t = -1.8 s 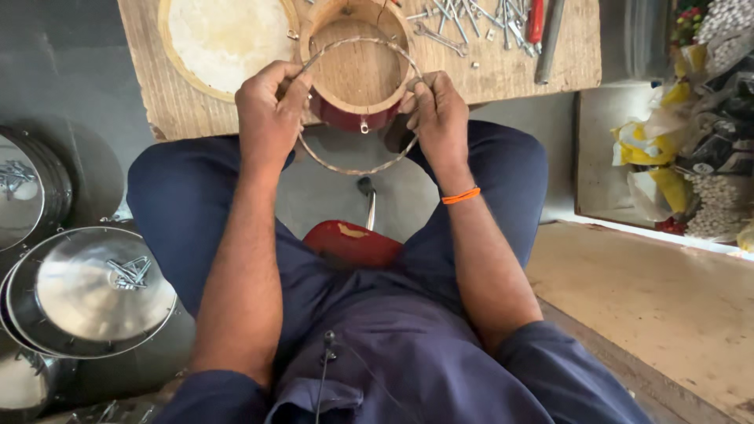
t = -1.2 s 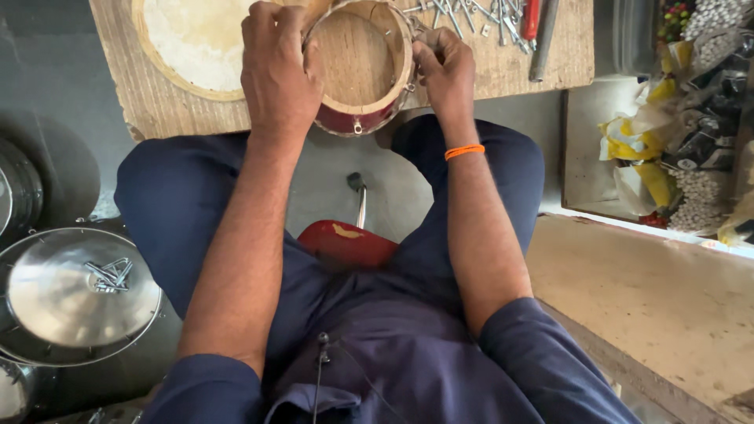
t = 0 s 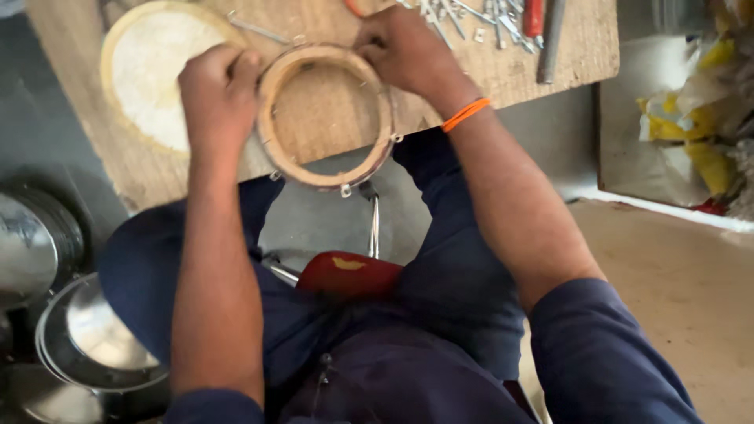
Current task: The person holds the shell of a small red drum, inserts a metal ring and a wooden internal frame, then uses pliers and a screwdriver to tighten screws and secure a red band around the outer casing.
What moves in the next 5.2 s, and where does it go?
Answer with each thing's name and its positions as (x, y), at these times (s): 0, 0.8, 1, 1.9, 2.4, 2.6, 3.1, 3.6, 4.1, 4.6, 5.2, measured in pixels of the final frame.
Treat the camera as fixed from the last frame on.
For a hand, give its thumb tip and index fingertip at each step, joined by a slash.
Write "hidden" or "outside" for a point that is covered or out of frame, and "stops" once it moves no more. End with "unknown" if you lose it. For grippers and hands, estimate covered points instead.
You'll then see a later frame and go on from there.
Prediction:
red wooden drum shell: (326, 115) (319, 114) (323, 111) (300, 121) (296, 122) (295, 119) (291, 117) (290, 116) (287, 119) (283, 123) (277, 118)
twisted metal ring: (326, 115) (326, 114) (329, 111) (305, 120) (302, 121) (302, 118) (301, 118) (301, 117) (298, 117) (294, 123) (286, 119)
left hand: (254, 56)/(249, 61) (252, 111)/(240, 96) (247, 110)/(238, 100) (246, 130)/(239, 129) (248, 126)/(233, 118) (244, 126)/(225, 104) (238, 121)/(226, 96) (243, 109)/(235, 96) (240, 113)/(229, 98) (230, 113)/(221, 99) (231, 120)/(212, 100)
right hand: (362, 52)/(361, 48) (382, 57)/(361, 59) (371, 56)/(368, 58) (336, 72)/(330, 44) (339, 77)/(330, 41) (340, 75)/(331, 39) (338, 74)/(328, 43) (338, 75)/(331, 41) (336, 80)/(327, 45) (333, 78)/(324, 42) (332, 74)/(318, 40)

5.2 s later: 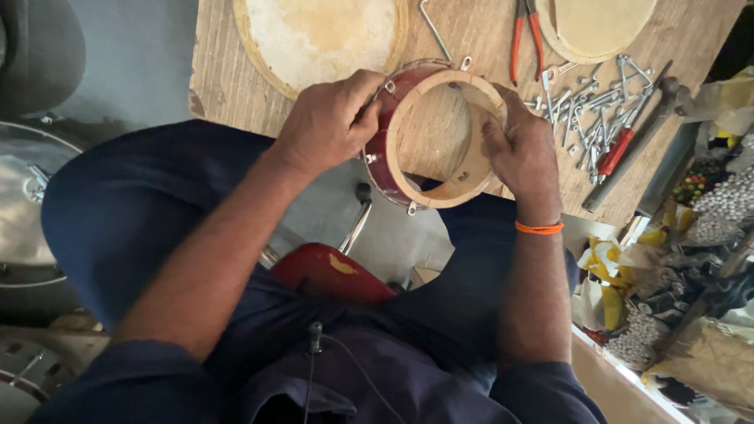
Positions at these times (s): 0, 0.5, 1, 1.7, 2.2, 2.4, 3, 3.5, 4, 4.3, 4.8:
red wooden drum shell: (435, 135) (444, 141) (440, 137) (486, 75) (485, 96) (489, 97) (477, 108) (482, 111) (507, 99) (469, 101) (464, 114)
twisted metal ring: (424, 133) (431, 142) (426, 126) (492, 63) (483, 105) (487, 101) (488, 115) (481, 113) (526, 117) (503, 112) (508, 113)
left hand: (378, 103)/(381, 79) (378, 126)/(377, 101) (380, 134)/(378, 89) (426, 123)/(440, 28) (445, 162)/(493, 30) (457, 178)/(495, 35) (492, 125)/(465, 95) (489, 123)/(479, 108) (504, 98)/(510, 111) (492, 97)/(503, 89) (487, 117)/(500, 102)
right hand: (485, 122)/(490, 86) (493, 119)/(491, 84) (488, 119)/(499, 74) (529, 124)/(587, 61) (497, 151)/(562, 39) (516, 116)/(542, 47) (535, 107)/(564, 62) (519, 113)/(534, 99) (545, 119)/(557, 101) (533, 124)/(549, 98) (528, 135)/(539, 140)

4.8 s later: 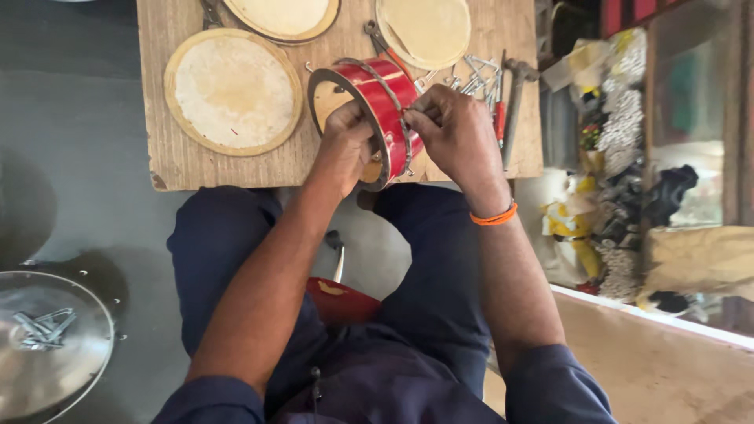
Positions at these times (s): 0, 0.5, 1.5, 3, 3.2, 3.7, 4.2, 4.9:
red wooden drum shell: (365, 121) (360, 130) (364, 131) (345, 115) (342, 114) (355, 120) stops
twisted metal ring: (395, 108) (378, 104) (390, 122) (358, 113) (358, 113) (376, 120) (357, 119) (363, 118)
red-handled screwdriver: (501, 106) (501, 106) (467, 73) (445, 155) (428, 150) (415, 132) (391, 124) (408, 110)
left hand: (382, 117)/(386, 103) (385, 129)/(398, 119) (376, 115)/(393, 107) (330, 90)/(355, 90) (330, 92)/(353, 89) (355, 101)/(375, 102) (368, 135)/(364, 113) (373, 131)/(369, 101)
right hand: (407, 114)/(417, 115) (408, 118)/(419, 120) (415, 107)/(414, 128) (462, 168)/(462, 168) (446, 163)/(447, 165) (434, 151)/(432, 150) (407, 148)/(410, 134) (427, 123)/(431, 123)

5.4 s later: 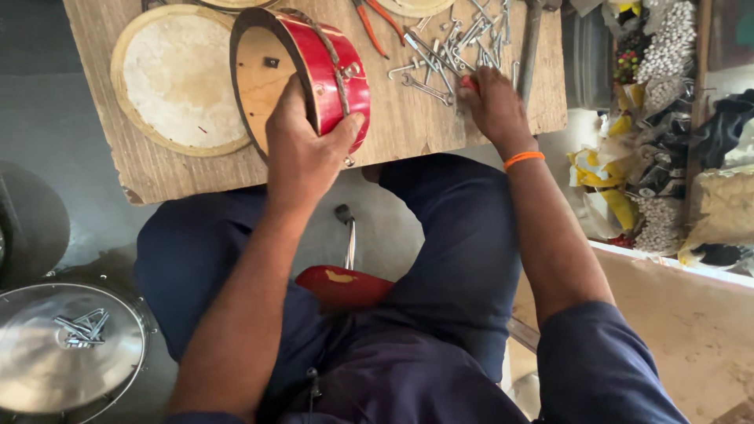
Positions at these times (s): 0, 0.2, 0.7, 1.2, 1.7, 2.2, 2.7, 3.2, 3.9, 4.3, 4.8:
red wooden drum shell: (302, 86) (300, 90) (296, 84) (300, 85) (327, 106) (325, 126) (361, 110) (371, 101) stops
twisted metal ring: (336, 77) (350, 70) (348, 61) (346, 60) (356, 104) (321, 91) hidden hidden hidden hidden hidden
red-handled screwdriver: (457, 73) (413, 44) (423, 84) (435, 135) (435, 135) (435, 135) hidden hidden hidden hidden hidden
orange-handled pliers: (375, 19) (375, 19) (357, 7) (402, 5) (367, 62) (344, 74) (303, 108) (319, 92) (290, 93) (280, 96) (358, 112)
left hand: (358, 114)/(335, 75) (368, 117)/(343, 77) (371, 115)/(340, 84) (361, 112)/(344, 78) (342, 101)/(343, 101) (346, 105)/(355, 105) (310, 125)/(308, 126) (340, 129)/(335, 132) (302, 147)/(325, 128) (287, 153)/(315, 70) (358, 168)/(357, 106)
right hand: (464, 88)/(477, 81) (427, 61)/(435, 29) (360, 25)/outside outside (373, 67)/(344, 51) (343, 92)/(329, 55) (401, 103)/(388, 35) (408, 85)/(408, 19) (411, 83)/(409, 24) (412, 89)/(406, 38) (412, 92)/(410, 39)

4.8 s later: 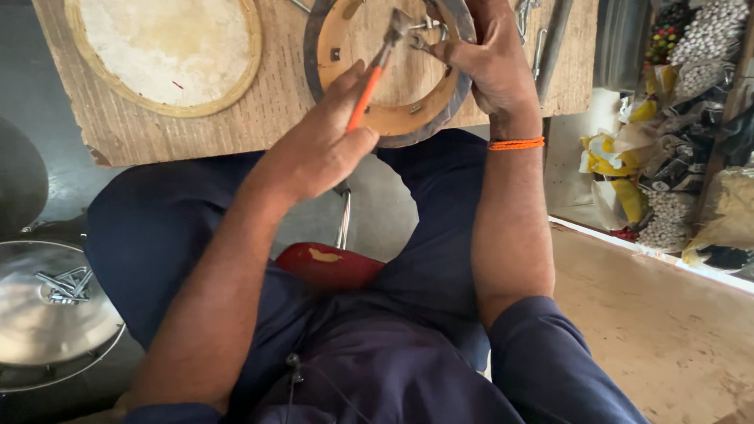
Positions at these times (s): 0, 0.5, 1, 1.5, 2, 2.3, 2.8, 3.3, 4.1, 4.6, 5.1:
red wooden drum shell: (391, 61) (392, 61) (388, 58) (389, 60) (388, 61) (383, 64) (382, 63) (381, 64) (384, 66) (372, 70) (368, 73)
orange-handled pliers: (377, 68) (388, 48) (387, 40) (386, 43) (383, 43) (385, 48) (384, 46) (334, 58) (384, 77) (344, 79) (344, 79)
left hand: (371, 134)/(374, 62) (380, 115)/(381, 36) (392, 104)/(387, 30) (390, 105)/(394, 34) (407, 102)/(392, 75) (381, 88)/(382, 81) (391, 84)/(378, 79) (345, 94)/(337, 105) (366, 76)/(362, 76) (409, 14)/(411, 32) (402, 11)/(414, 34)
right hand: (437, 52)/outside (438, 46)/(442, 0) (438, 49)/outside (440, 51)/outside (439, 50)/outside (434, 54)/(436, 0) (438, 56)/outside (425, 34)/outside (435, 37)/(440, 10) (434, 57)/(431, 29) (432, 55)/(427, 33)

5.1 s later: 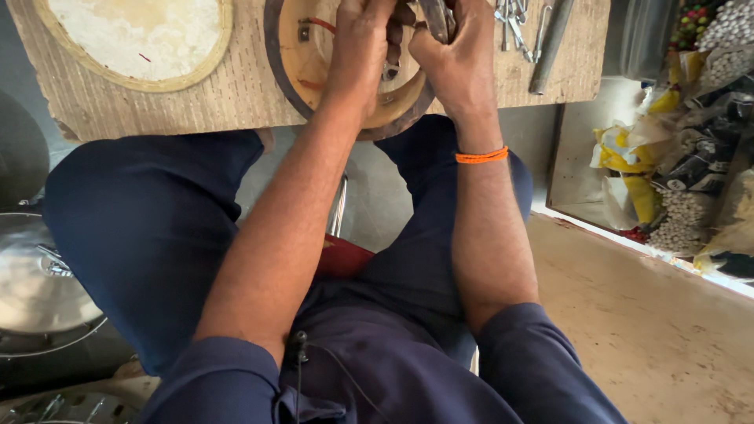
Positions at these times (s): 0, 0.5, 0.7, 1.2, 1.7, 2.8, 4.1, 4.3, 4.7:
red wooden drum shell: (357, 49) (350, 52) (348, 54) (356, 60) (403, 82) (419, 54) (380, 55) (378, 38) (374, 41)
twisted metal ring: hidden hidden hidden (437, 45) hidden hidden hidden (386, 34) (381, 37)
orange-handled pliers: (324, 41) (324, 41) (324, 41) (324, 41) (324, 41) (374, 84) (350, 41) (326, 28) (336, 58)
left hand: outside/(407, 9) outside/(391, 9) outside/(390, 14) (402, 55)/(420, 43) (449, 114)/(456, 96) (407, 58)/(418, 34) (377, 38)/(370, 39) (344, 37)/(362, 48) (391, 68)/(382, 90)
right hand: (423, 32)/(419, 7) (414, 32)/(412, 4) outside (451, 43)/(455, 85) (486, 120)/(484, 139) (470, 93)/(465, 80) (450, 71)/(443, 59) (443, 63)/(439, 62) (448, 65)/(445, 64)

